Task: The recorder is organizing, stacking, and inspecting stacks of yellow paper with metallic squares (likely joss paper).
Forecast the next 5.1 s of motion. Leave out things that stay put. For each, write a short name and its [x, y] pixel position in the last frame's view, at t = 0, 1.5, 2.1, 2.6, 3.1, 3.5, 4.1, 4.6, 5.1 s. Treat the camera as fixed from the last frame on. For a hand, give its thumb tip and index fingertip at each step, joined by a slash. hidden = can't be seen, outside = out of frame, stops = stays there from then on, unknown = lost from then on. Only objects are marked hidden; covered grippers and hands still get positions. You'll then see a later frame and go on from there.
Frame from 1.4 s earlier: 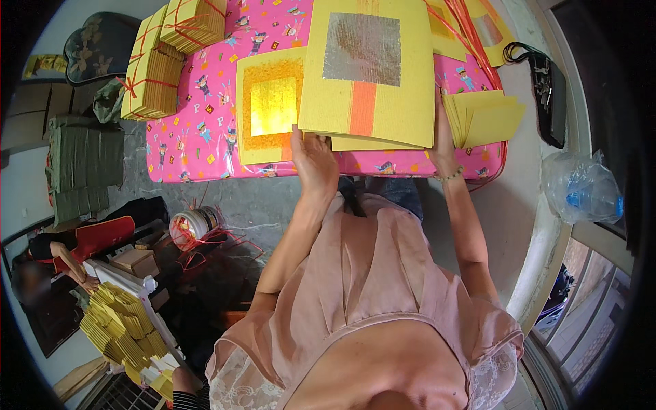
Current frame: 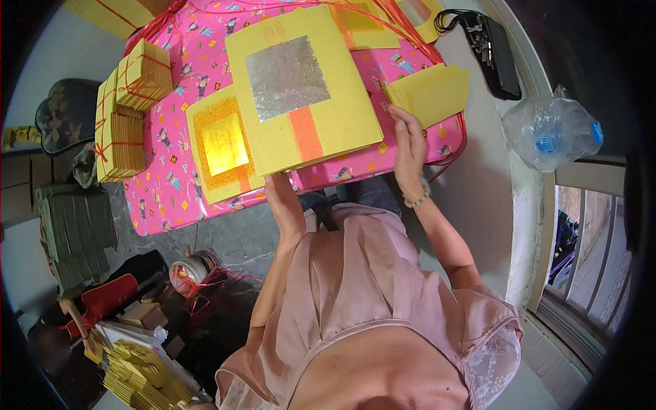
stack of yellow joss paper with silver squares: [299, 90] [298, 90] [297, 88] [290, 88] [287, 104] stops
left hand: [265, 176]/[272, 149] [269, 184]/[235, 152] [299, 164]/[246, 134] [299, 166]/[274, 139] [291, 161]/[279, 141] [285, 151]/[279, 141] [294, 159]/[279, 142] [287, 151]/[277, 136] [297, 161]/[279, 139]
right hand: [400, 124]/[392, 110] [423, 106]/[432, 81] [368, 149]/[371, 91] [374, 149]/[366, 115] [367, 115]/[372, 110] [369, 144]/[369, 115] [366, 130]/[373, 112] [364, 140]/[370, 113] [365, 135]/[376, 112]

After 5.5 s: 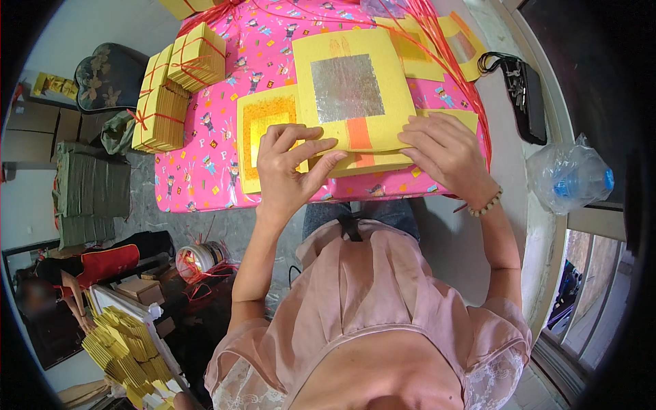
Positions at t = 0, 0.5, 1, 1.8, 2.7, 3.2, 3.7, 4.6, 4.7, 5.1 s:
batch of yellow joss paper sheets: [350, 92] [348, 82] [348, 78] [354, 84] [320, 32] [337, 53] [345, 55] [381, 79] [387, 79] [390, 86]
left hand: [340, 156]/[329, 141] [328, 136]/[325, 115] [327, 114]/[314, 99] [335, 122]/[316, 89] [278, 79]/[268, 69] [283, 85]/[268, 67] [280, 86]/[269, 63] [368, 74]/[360, 54] [371, 76]/[355, 44] [366, 85]/[356, 52]
right hand: [408, 154]/[410, 137] [410, 131]/[411, 108] [401, 101]/[400, 69] [396, 116]/[416, 65] outside [433, 23]/outside [437, 42]/[426, 25] [419, 81]/[403, 56] [400, 97]/[400, 59] [398, 104]/[401, 64]

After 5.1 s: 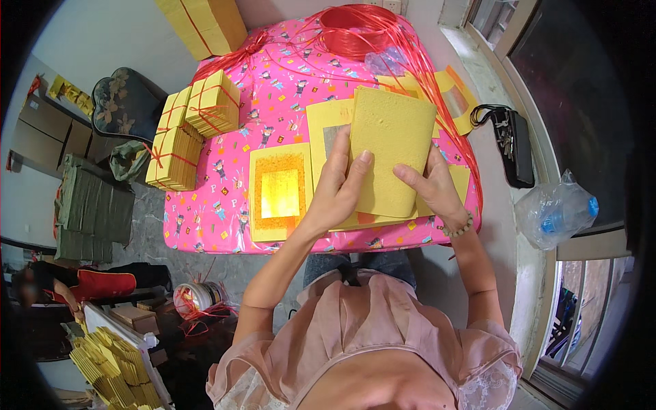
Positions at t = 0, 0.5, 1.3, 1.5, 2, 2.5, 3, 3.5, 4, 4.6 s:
batch of yellow joss paper sheets: [390, 152] [397, 163] [399, 164] [399, 167] [390, 150] [389, 143] [394, 146] [404, 163] [410, 173] [410, 172]
left hand: [369, 153]/[361, 121] [378, 166]/[368, 137] [381, 168]/[371, 139] [381, 171]/[372, 142] [379, 138]/[375, 120] [381, 129]/[374, 118] [384, 135]/[374, 114] [388, 163]/[381, 134] [387, 180]/[379, 156] [391, 185]/[381, 153]
right hand: [396, 168]/[399, 130] [396, 183]/[410, 137] [411, 169]/[415, 132] [412, 170]/[417, 133] [405, 140]/[398, 125] [406, 125]/[395, 119] [412, 134]/[403, 121] [423, 164]/[421, 137] [421, 183]/[422, 149] [424, 184]/[424, 148]

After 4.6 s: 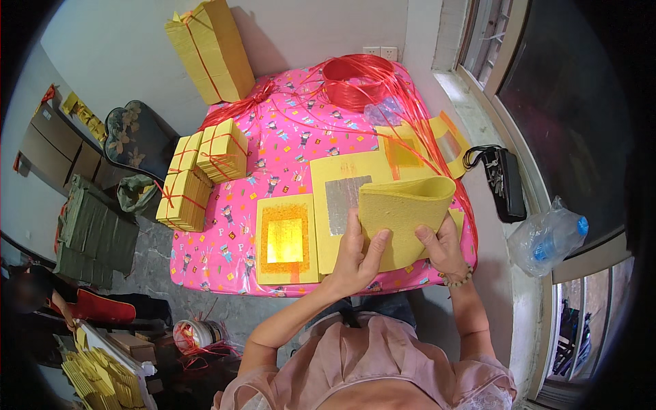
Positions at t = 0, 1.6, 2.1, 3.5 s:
batch of yellow joss paper sheets: [403, 220] [398, 229] [393, 210] [449, 227]
left hand: [386, 233]/[377, 205] [384, 221]/[380, 193] [379, 194]/[377, 174] [453, 212]/[447, 193]
right hand: [416, 231]/[416, 197] [431, 193]/[421, 187] [412, 201]/[398, 210] [477, 227]/[466, 225]

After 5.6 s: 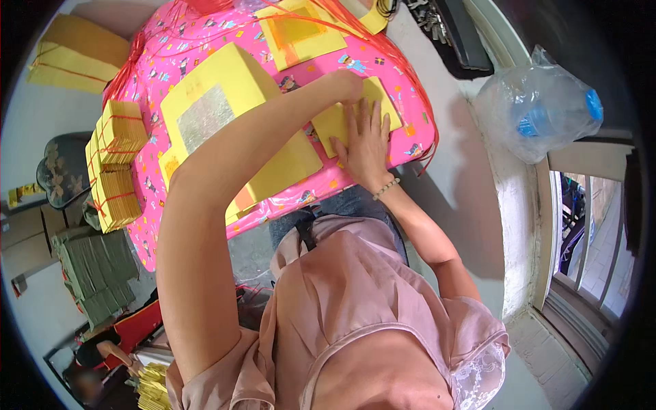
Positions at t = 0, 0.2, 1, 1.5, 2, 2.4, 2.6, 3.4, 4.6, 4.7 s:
stack of yellow joss paper with silver squares: [228, 128] [228, 128] [228, 128] [233, 131] [230, 134] [226, 138] [224, 139] [219, 146] stops
batch of yellow joss paper sheets: hidden hidden hidden hidden hidden hidden hidden [217, 136] [213, 90] [213, 89]
left hand: [349, 103]/[347, 96] [370, 87]/[370, 77] [233, 196]/[170, 171] unknown
right hand: [335, 139]/[352, 106] [337, 137]/[353, 104] [314, 160]/[311, 112] [304, 169]/[304, 117] [301, 179]/[304, 116] [297, 184]/[275, 151] [302, 176]/[279, 161] [292, 177]/[280, 162] [218, 40]/[228, 28] [208, 49]/[216, 39]

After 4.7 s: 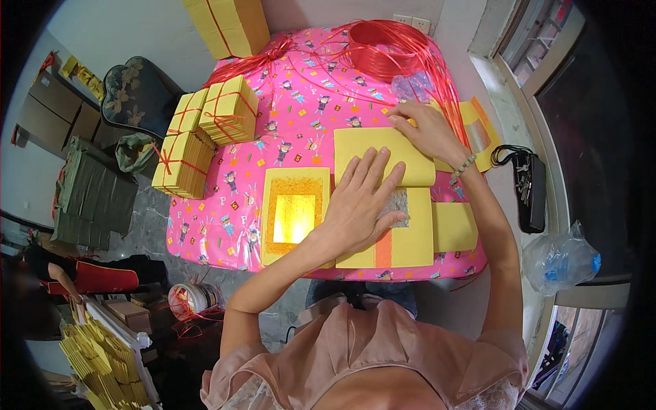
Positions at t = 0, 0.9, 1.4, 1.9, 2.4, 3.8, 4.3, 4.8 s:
batch of yellow joss paper sheets: [384, 157] [382, 160] [379, 159] [381, 158] [379, 159] [401, 137] [401, 169] [433, 200]
right hand: [392, 120]/[395, 115] [376, 134]/[375, 129] [395, 197]/[397, 156] [393, 207]/[402, 158] [393, 204]/[388, 163] [433, 154]/[431, 129] [413, 184]/[414, 163] [456, 198]/[453, 172]

